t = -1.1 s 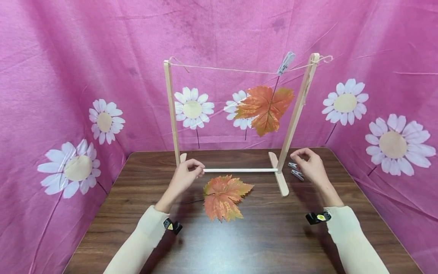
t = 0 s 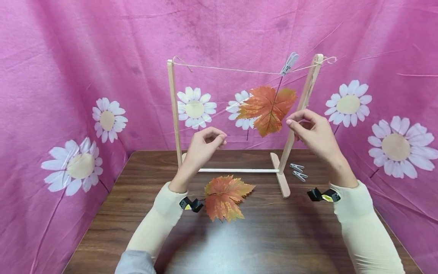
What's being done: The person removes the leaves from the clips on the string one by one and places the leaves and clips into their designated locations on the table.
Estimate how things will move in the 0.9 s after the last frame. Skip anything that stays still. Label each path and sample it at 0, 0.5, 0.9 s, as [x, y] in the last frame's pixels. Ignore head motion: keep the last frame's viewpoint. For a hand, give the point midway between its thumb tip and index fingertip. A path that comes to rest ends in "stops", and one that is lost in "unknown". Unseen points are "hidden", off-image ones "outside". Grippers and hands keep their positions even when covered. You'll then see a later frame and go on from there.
left hand: [230, 136] [245, 118] [259, 103]
right hand: [294, 121] [298, 96] [303, 76]

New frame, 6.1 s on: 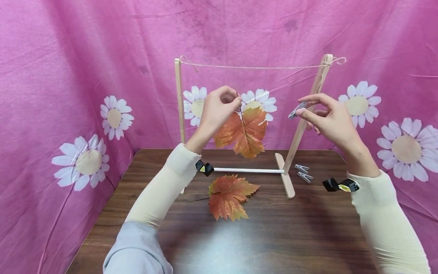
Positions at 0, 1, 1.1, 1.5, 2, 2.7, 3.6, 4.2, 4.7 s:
orange maple leaf: [244, 132] [244, 143] [244, 145] [244, 149] [244, 155] [236, 168] [234, 186] [233, 195] [231, 198]
gray clothespin: [298, 110] [295, 138] [295, 139] [294, 143] [295, 150] [300, 165] [305, 179] [305, 185] [305, 187]
left hand: [245, 97] [223, 112] [221, 113] [218, 120] [214, 134] [208, 154] [206, 180] [208, 192] [208, 202]
right hand: [304, 105] [304, 134] [303, 135] [303, 141] [304, 150] [307, 164] [311, 183] [311, 189] [311, 191]

